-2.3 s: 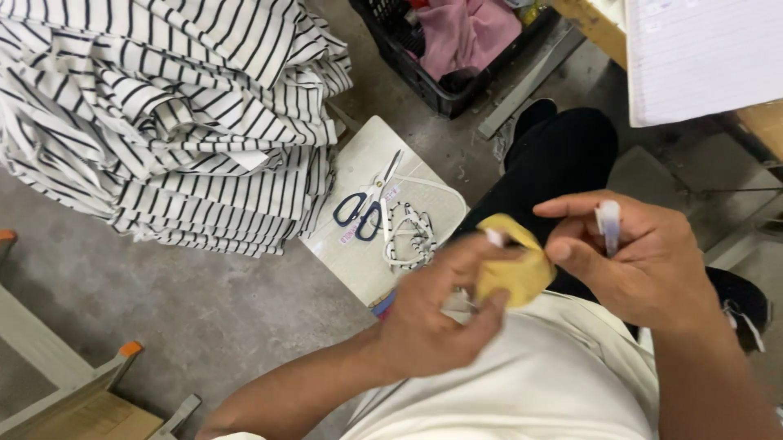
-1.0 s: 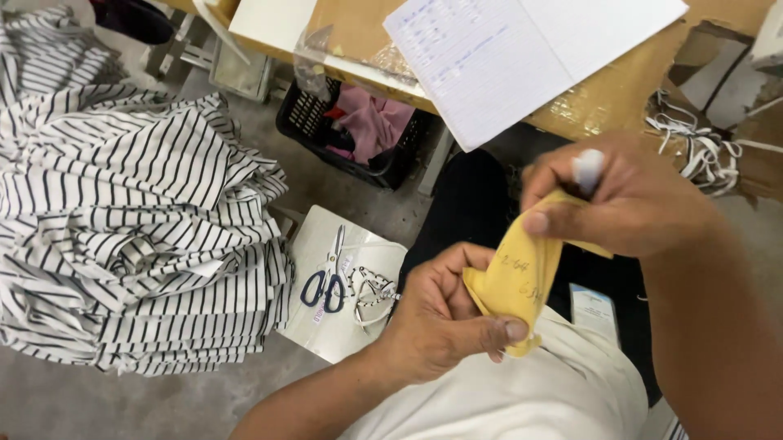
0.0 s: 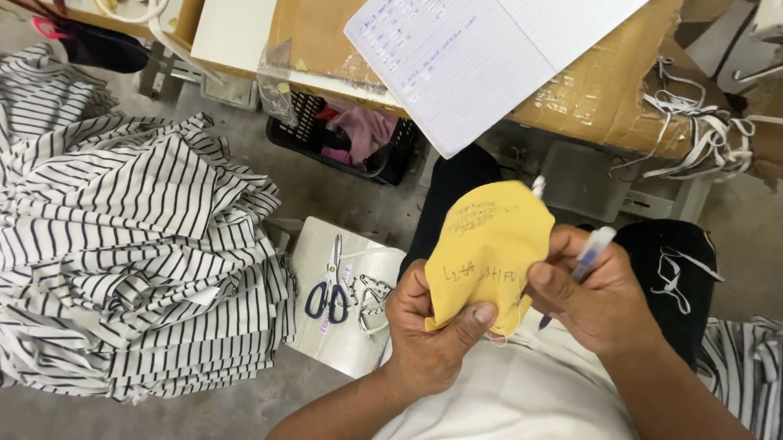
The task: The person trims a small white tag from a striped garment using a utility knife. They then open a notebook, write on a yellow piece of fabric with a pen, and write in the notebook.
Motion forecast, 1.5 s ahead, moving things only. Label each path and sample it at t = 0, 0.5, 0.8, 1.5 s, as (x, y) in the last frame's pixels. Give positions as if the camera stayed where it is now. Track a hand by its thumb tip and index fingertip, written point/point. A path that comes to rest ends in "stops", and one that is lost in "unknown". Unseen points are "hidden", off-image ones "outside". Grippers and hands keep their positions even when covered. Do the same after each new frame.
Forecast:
yellow fabric piece: (487, 254) (501, 259) (507, 260) (461, 244)
blue ballpoint pen: (581, 269) (617, 241) (625, 240) (512, 229)
striped fabric strip: (538, 186) (516, 187) (518, 181) (488, 289)
left hand: (490, 312)/(459, 293) (475, 296)/(435, 294) (464, 282)/(421, 295) (439, 267)/(428, 232)
right hand: (536, 271)/(532, 267) (549, 252)/(553, 246) (554, 248)/(558, 240) (496, 240)/(507, 239)

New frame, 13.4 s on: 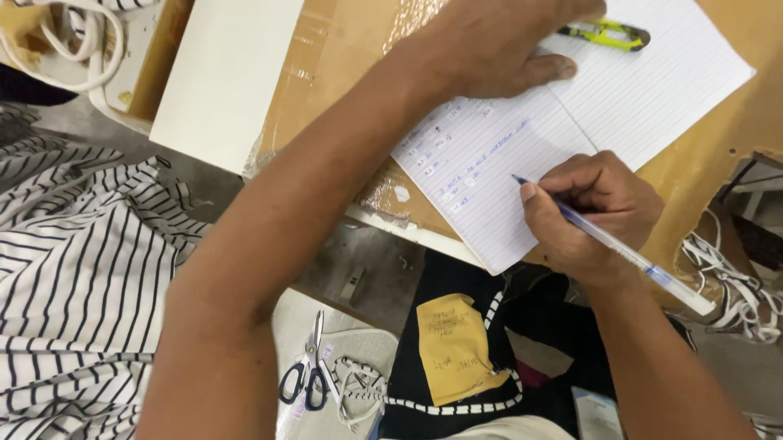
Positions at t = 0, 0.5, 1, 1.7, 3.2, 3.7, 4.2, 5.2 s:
yellow fabric piece: (455, 350) (455, 350) (455, 350) (455, 350) (461, 347) outside (411, 323) (585, 122)
blue ballpoint pen: (609, 242) (600, 259) (608, 247) (660, 279) hidden outside outside (707, 163)
yellow-green utility knife: (602, 33) (600, 24) (578, 30) (532, 42) hidden hidden hidden hidden
striped fabric strip: (489, 407) (489, 407) (489, 407) (489, 407) (489, 407) outside (374, 374) (431, 275)
left hand: (570, 70)/(599, 8) (572, 17)/(563, 22) outside (496, 60)/(499, 83) (433, 321)/(427, 324) outside unknown
right hand: (525, 183)/(548, 189) (518, 193)/(542, 203) (535, 185)/(546, 180) (679, 192)/(631, 157) unknown

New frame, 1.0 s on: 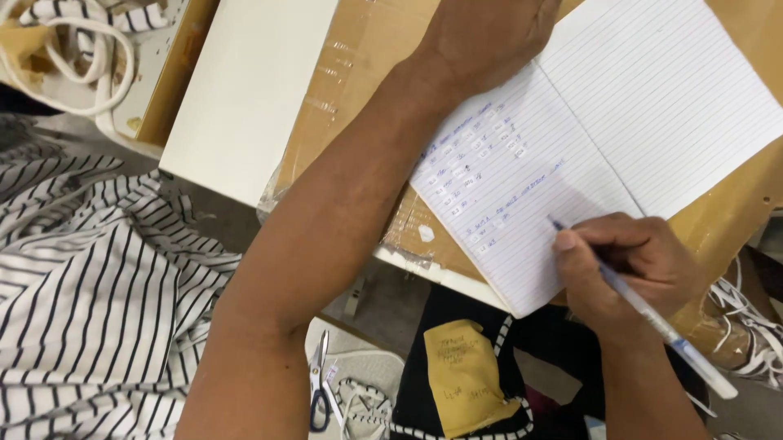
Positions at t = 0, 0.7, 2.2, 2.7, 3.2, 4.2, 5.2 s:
yellow fabric piece: (465, 378) (465, 378) (470, 377) outside (441, 390) (619, 170) (620, 168)
blue ballpoint pen: (642, 306) (701, 347) hidden outside outside (746, 220) (745, 214)
yellow-green utility knife: (621, 80) (584, 104) hidden hidden hidden hidden hidden
striped fabric strip: (520, 431) (520, 431) (520, 431) outside outside (450, 318) (455, 314)
left hand: (531, 21)/(516, 31) (543, 119)/(544, 142) (443, 351)/(436, 352) outside unknown
right hand: (564, 232)/(576, 228) (732, 267)/(674, 217) unknown

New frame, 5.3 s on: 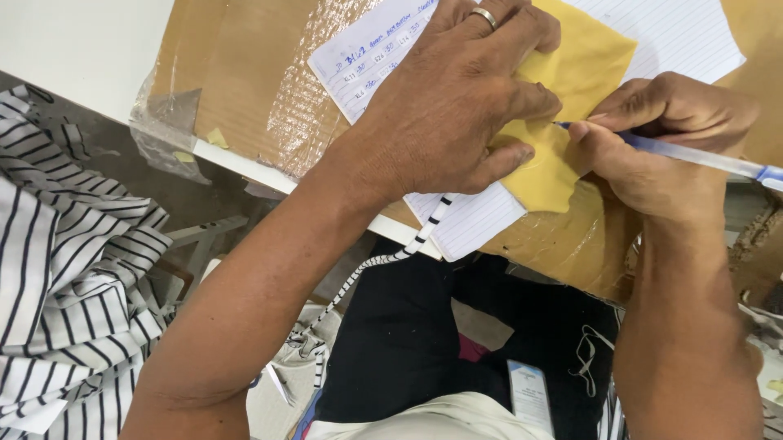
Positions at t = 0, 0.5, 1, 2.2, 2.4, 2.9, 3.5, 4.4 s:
blue ballpoint pen: (685, 153) (676, 151) (679, 149) (672, 140) (676, 140) (681, 126) (683, 121) (714, 96)
left hand: (531, 158)/(538, 120) (533, 159)/(536, 114) (531, 161)/(538, 111) (530, 159)/(533, 112) (531, 160)/(536, 111) (533, 158)/(549, 88) (533, 158)/(547, 89) (535, 93)/(521, 96)
right hand: (572, 114)/(602, 134) (568, 118)/(598, 133) (579, 109)/(601, 133) (581, 105)/(612, 120) (583, 101)/(619, 119) (586, 89)/(620, 104) (583, 89)/(613, 103) (704, 36)/(698, 85)

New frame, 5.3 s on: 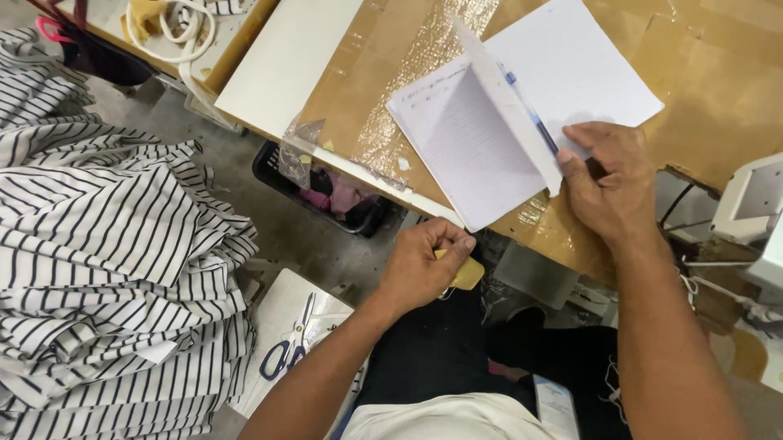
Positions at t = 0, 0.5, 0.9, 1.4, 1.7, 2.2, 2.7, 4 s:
yellow fabric piece: (465, 271) (455, 309) (455, 283) (436, 269) (442, 266) (544, 180) (483, 232) (300, 249)
blue ballpoint pen: (533, 115) (521, 117) (498, 123) (482, 140) (514, 115) hidden hidden hidden
lined notebook with pink cover: (520, 116) (528, 111) (514, 116) (509, 127) (509, 129) (568, 103) (506, 156) outside
striped fabric strip: (423, 288) (427, 316) (431, 296) (421, 289) (426, 290) (453, 249) (418, 271) (325, 300)
left hand: (470, 241)/(467, 246) (465, 261)/(457, 253) (452, 228)/(454, 244) (433, 233)/(424, 255) (435, 234)/(426, 254) (552, 126)/(546, 99) (487, 182)/(441, 147) (321, 272)/(304, 264)
right hand: (563, 152)/(568, 135) (534, 166)/(540, 148) (497, 182)/(498, 169) (493, 183)/(503, 166) (499, 176)/(513, 156) (685, 168)/(658, 150) (526, 182)/(568, 158) outside

